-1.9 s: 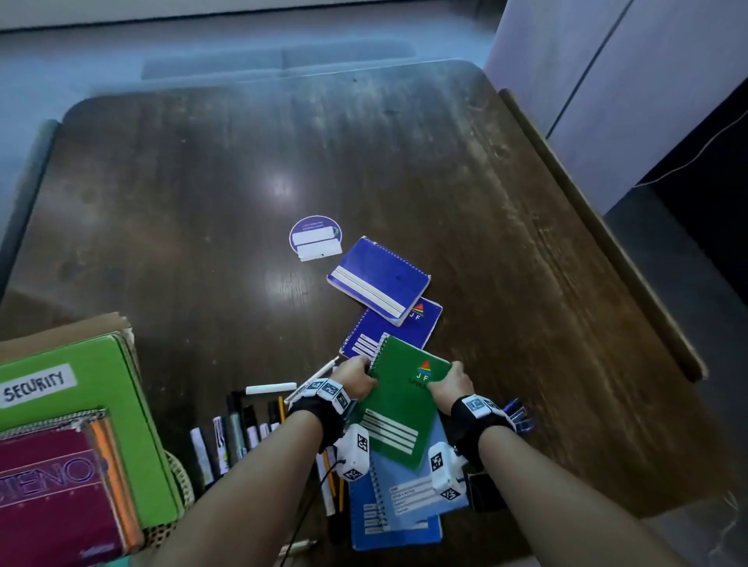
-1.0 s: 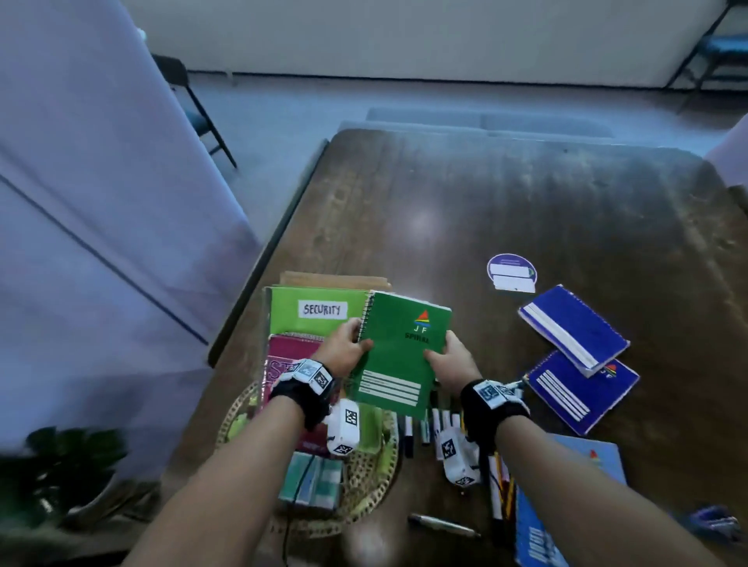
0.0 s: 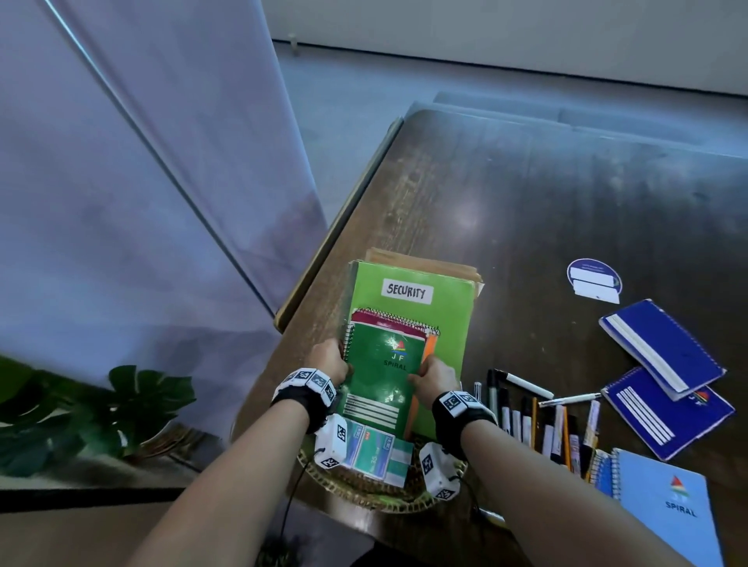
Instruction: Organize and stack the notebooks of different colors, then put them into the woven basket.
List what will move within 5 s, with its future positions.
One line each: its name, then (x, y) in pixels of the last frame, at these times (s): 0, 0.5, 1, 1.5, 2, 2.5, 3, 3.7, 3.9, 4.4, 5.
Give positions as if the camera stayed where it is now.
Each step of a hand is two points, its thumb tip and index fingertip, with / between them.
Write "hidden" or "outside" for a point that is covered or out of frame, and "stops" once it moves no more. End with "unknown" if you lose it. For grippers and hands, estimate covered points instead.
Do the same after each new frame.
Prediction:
dark blue notebook with long white stripe: (663, 348) (663, 348) (663, 348) (663, 348) (659, 342) (652, 346) (644, 350) (480, 326) (428, 344) (378, 375) (382, 376)
left hand: (350, 370)/(339, 359) (357, 366)/(351, 367) (500, 346)/(487, 353) (657, 357)/(642, 356) (658, 357)/(634, 347) (639, 355)/(619, 349) (626, 325)/(633, 324) (458, 319)/(453, 309) (404, 338)/(396, 326) (350, 370)/(335, 353) (373, 365)/(357, 363)
right hand: (415, 377)/(421, 375) (416, 366)/(420, 373) (536, 353)/(535, 365) (709, 365)/(705, 372) (693, 355)/(707, 343) (699, 357)/(700, 350) (665, 334)/(654, 316) (511, 331)/(515, 322) (457, 344)/(460, 331) (402, 380)/(407, 375) (412, 371)/(425, 372)

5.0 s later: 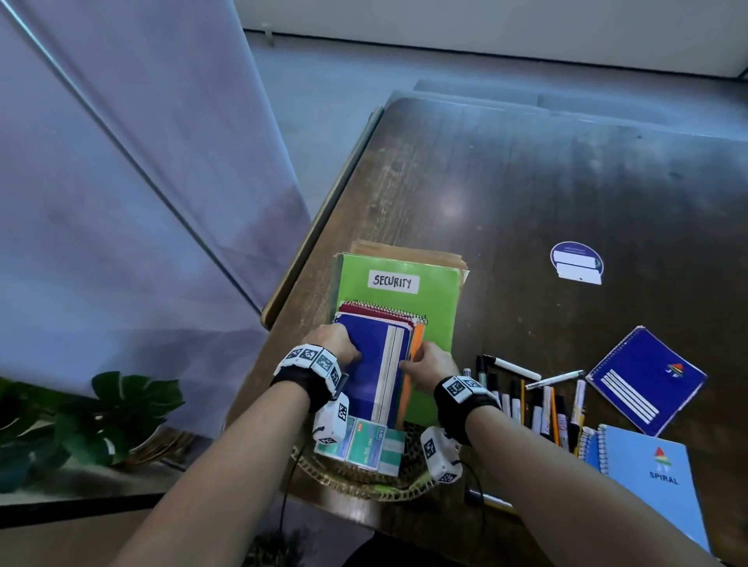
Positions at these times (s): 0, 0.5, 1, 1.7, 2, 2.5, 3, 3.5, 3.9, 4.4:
dark blue JF spiral notebook: (646, 381) (646, 381) (646, 381) (655, 365) (671, 354) (610, 315) (429, 314) (364, 367) (367, 368) (366, 357)
left hand: (361, 357)/(346, 356) (489, 350)/(475, 355) (629, 376)/(608, 365) (626, 352)/(616, 346) (637, 340)/(638, 335) (575, 310)/(577, 302) (394, 316)/(398, 303) (330, 366)/(319, 351) (323, 364)/(318, 355) (416, 356)/(399, 359)
right hand: (400, 361)/(413, 361) (517, 360)/(521, 372) (681, 409)/(690, 410) (687, 381)/(689, 376) (691, 371)/(686, 364) (639, 328)/(636, 317) (454, 323)/(451, 313) (388, 372)/(393, 369) (391, 377)/(398, 376) (436, 351)/(445, 367)

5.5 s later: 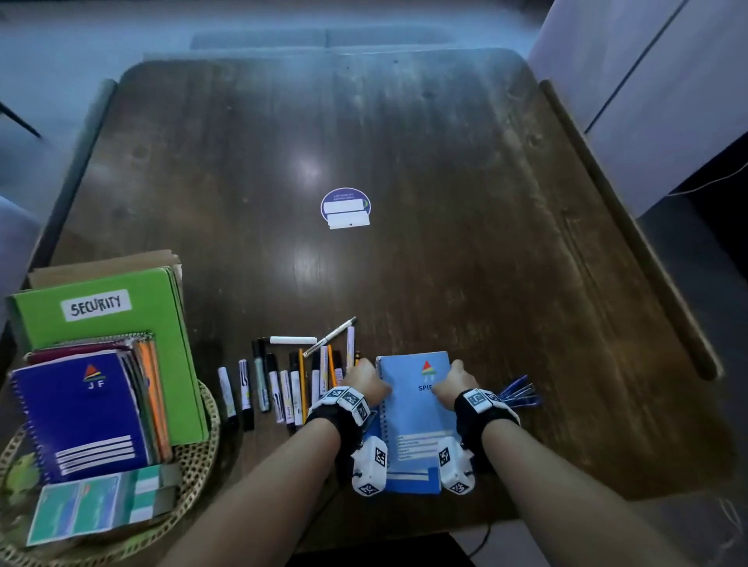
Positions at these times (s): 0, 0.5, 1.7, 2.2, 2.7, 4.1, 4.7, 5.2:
light blue spiral notebook: (417, 409) (411, 361) (66, 395) (80, 413) (78, 416) (76, 429) stops
bright blue spiral notebook: (411, 477) (411, 477) (411, 477) (411, 477) (411, 477) (393, 427) (394, 380) (231, 345)
left hand: (387, 388)/(377, 382) (380, 341)/(376, 340) (35, 397)/(44, 375) (21, 419)/(12, 409) (17, 425)/(22, 424) (370, 394)/(360, 392) (376, 363)/(376, 358) (243, 340)/(245, 316)
right hand: (439, 385)/(451, 375) (430, 346)/(433, 343) (121, 373)/(114, 362) (125, 395)/(128, 384) (124, 393)/(141, 377) (415, 391)/(435, 377) (426, 372)/(425, 365) (304, 327)/(297, 319)

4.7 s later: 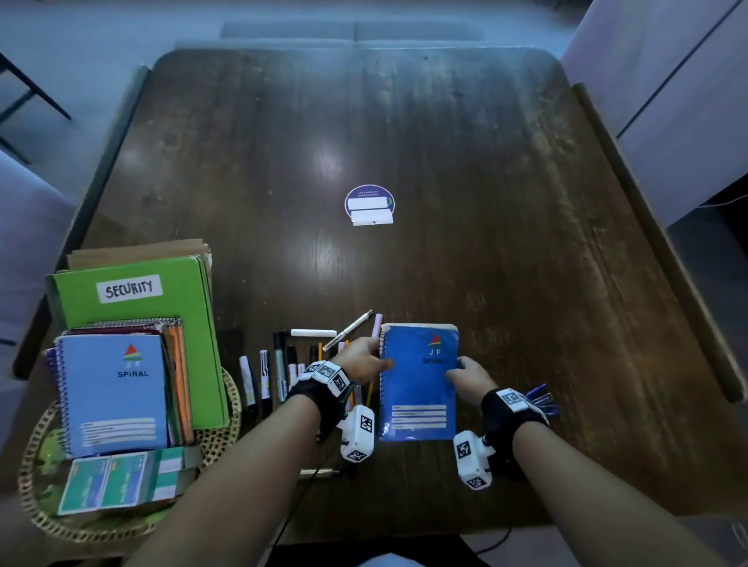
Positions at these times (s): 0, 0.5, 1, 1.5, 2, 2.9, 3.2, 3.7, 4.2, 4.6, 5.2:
bright blue spiral notebook: (417, 381) (291, 328) (109, 361) (112, 396) (124, 392) (98, 396) (81, 378) (83, 421) (98, 412) (93, 407) (118, 401)
stack of green SECURITY folders and steno pads: (137, 329) (137, 329) (137, 329) (137, 329) (137, 329) (124, 331) (98, 307) (83, 330) (101, 321) stops
left hand: (397, 362)/(397, 357) (271, 332)/(273, 309) (90, 364)/(93, 343) (88, 409)/(47, 377) (99, 393)/(68, 376) (95, 377)/(70, 357) (84, 367)/(53, 339) (74, 385)/(42, 356) (79, 381)/(54, 354) (61, 392)/(50, 359) (72, 385)/(77, 387)
right hand: (446, 375)/(444, 368) (330, 323)/(323, 314) (167, 352)/(160, 340) (145, 382)/(179, 364) (130, 382)/(176, 373) (134, 367)/(223, 328) (117, 349)/(200, 293) (112, 373)/(176, 312) (134, 367)/(195, 307) (137, 396)/(141, 350) (171, 388)/(178, 357)

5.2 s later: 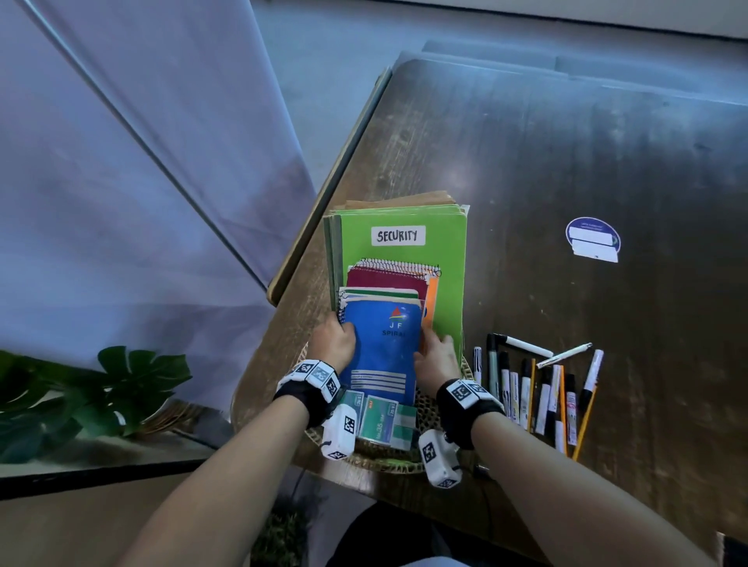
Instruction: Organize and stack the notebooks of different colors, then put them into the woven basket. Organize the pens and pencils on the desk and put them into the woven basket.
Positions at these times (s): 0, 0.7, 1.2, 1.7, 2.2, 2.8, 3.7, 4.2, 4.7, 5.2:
pale purple marker with black cap: (593, 373) (593, 373) (593, 373) (593, 373) (593, 373) (593, 373) (593, 373) (593, 373) (584, 364) (535, 366)
left hand: (346, 324)/(339, 326) (356, 338)/(335, 315) (347, 331)/(345, 328) (349, 330)/(333, 306) (355, 326)/(342, 305) (364, 315)/(353, 279) (518, 375)/(515, 376) (541, 391)/(540, 395) (531, 390)/(532, 395) (535, 369)/(530, 368)
right hand: (420, 354)/(423, 329) (402, 330)/(423, 319) (400, 329)/(424, 306) (443, 316)/(463, 290) (459, 332)/(462, 336) (453, 335)/(464, 326) (570, 391)/(568, 395) (586, 379)/(598, 385) (583, 371)/(594, 375) (530, 372)/(532, 379)

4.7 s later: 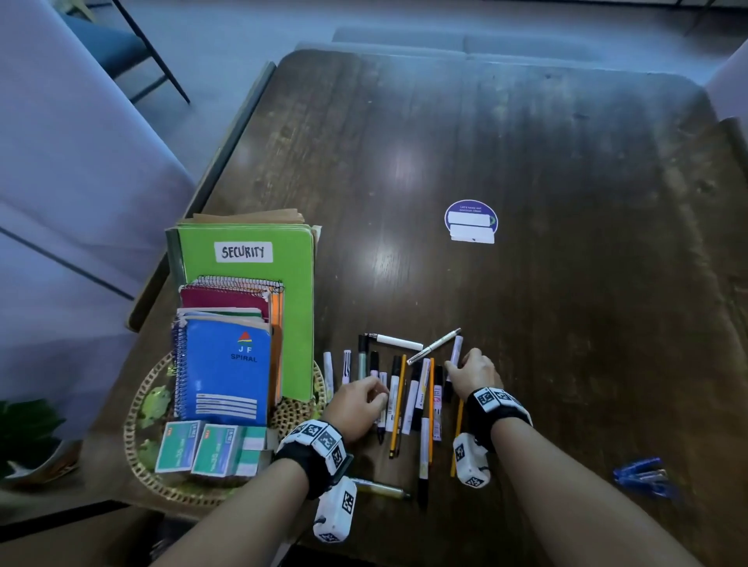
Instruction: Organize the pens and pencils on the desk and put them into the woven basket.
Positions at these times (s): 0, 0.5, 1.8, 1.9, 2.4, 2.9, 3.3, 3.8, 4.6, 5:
pale purple marker with black cap: (455, 354) (381, 368) (288, 380) (286, 379) hidden hidden hidden (273, 412) hidden hidden
white marker with black cap: (395, 341) (395, 341) (395, 341) (395, 341) (403, 267) (401, 295) (364, 322) (302, 365) (286, 413) (280, 422)
left hand: (385, 392)/(388, 397) (373, 372)/(377, 370) (293, 379)/(285, 370) (292, 371)/(284, 372) (299, 375)/(293, 379) (338, 353)/(334, 358) (336, 342)/(335, 349) (305, 355)/(298, 353) (293, 381)/(295, 368) (301, 383)/(303, 374)
right hand: (451, 362)/(465, 363) (378, 375)/(382, 381) (353, 369)/(347, 371) (357, 360)/(352, 363) (395, 280)/(401, 257) (401, 295)/(405, 291) (359, 318)/(363, 320) (303, 369)/(308, 364) (353, 393)/(351, 396) (353, 383)/(364, 385)

